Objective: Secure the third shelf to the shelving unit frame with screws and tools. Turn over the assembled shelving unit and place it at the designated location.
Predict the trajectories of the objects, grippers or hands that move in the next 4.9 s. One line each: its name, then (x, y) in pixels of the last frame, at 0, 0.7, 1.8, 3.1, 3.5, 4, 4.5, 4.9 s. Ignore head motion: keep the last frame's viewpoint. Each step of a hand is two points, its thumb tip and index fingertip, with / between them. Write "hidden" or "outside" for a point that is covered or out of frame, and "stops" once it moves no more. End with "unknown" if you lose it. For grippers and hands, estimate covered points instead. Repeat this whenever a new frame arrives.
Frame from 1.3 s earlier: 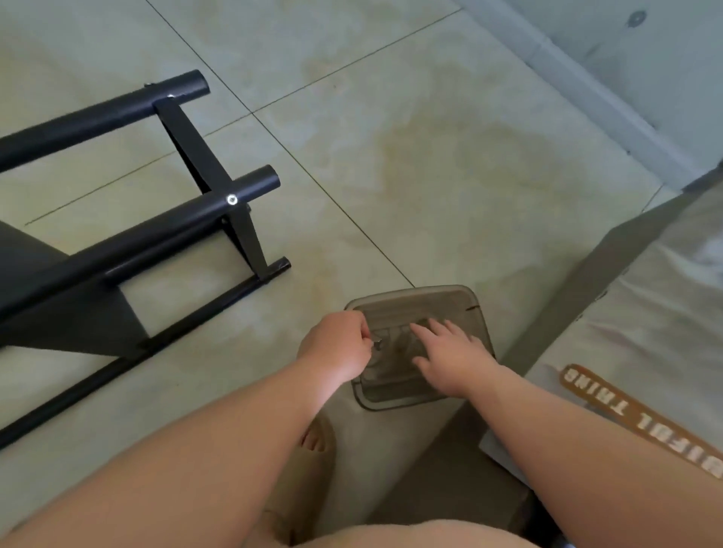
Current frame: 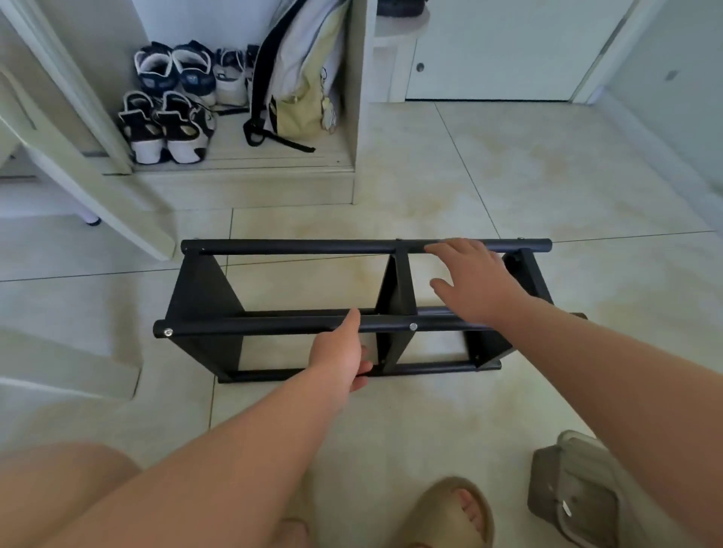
black three-tier shelving unit: (367, 311) (364, 299) (439, 228) (444, 194) (443, 195) (455, 186) stops
left hand: (354, 312)/(360, 337) (366, 336)/(342, 326) (390, 229)/(368, 237) (366, 253)/(353, 245) (356, 255)/(349, 255) (398, 275)/(369, 239) (409, 274)/(367, 210) (408, 271)/(368, 250)
right hand: (434, 277)/(428, 243) (431, 282)/(432, 242) (550, 259)/(590, 251) (519, 265)/(532, 238) (514, 270)/(523, 249) (503, 284)/(527, 238) (475, 291)/(511, 224) (432, 300)/(451, 260)

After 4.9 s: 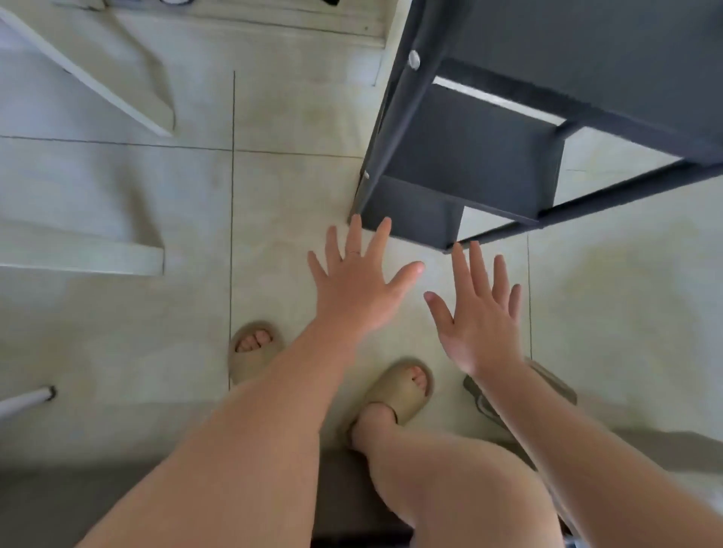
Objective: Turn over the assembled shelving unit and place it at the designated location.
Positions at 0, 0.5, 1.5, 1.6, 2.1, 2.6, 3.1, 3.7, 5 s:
black three-tier shelving unit: (497, 141) (497, 141) (497, 141) (493, 157) (501, 144) (707, 20) outside outside outside
left hand: (418, 261)/(386, 218) (559, 318)/(432, 198) outside outside outside outside outside outside outside
right hand: (433, 290)/(461, 245) outside/(700, 236) outside outside outside outside outside outside outside

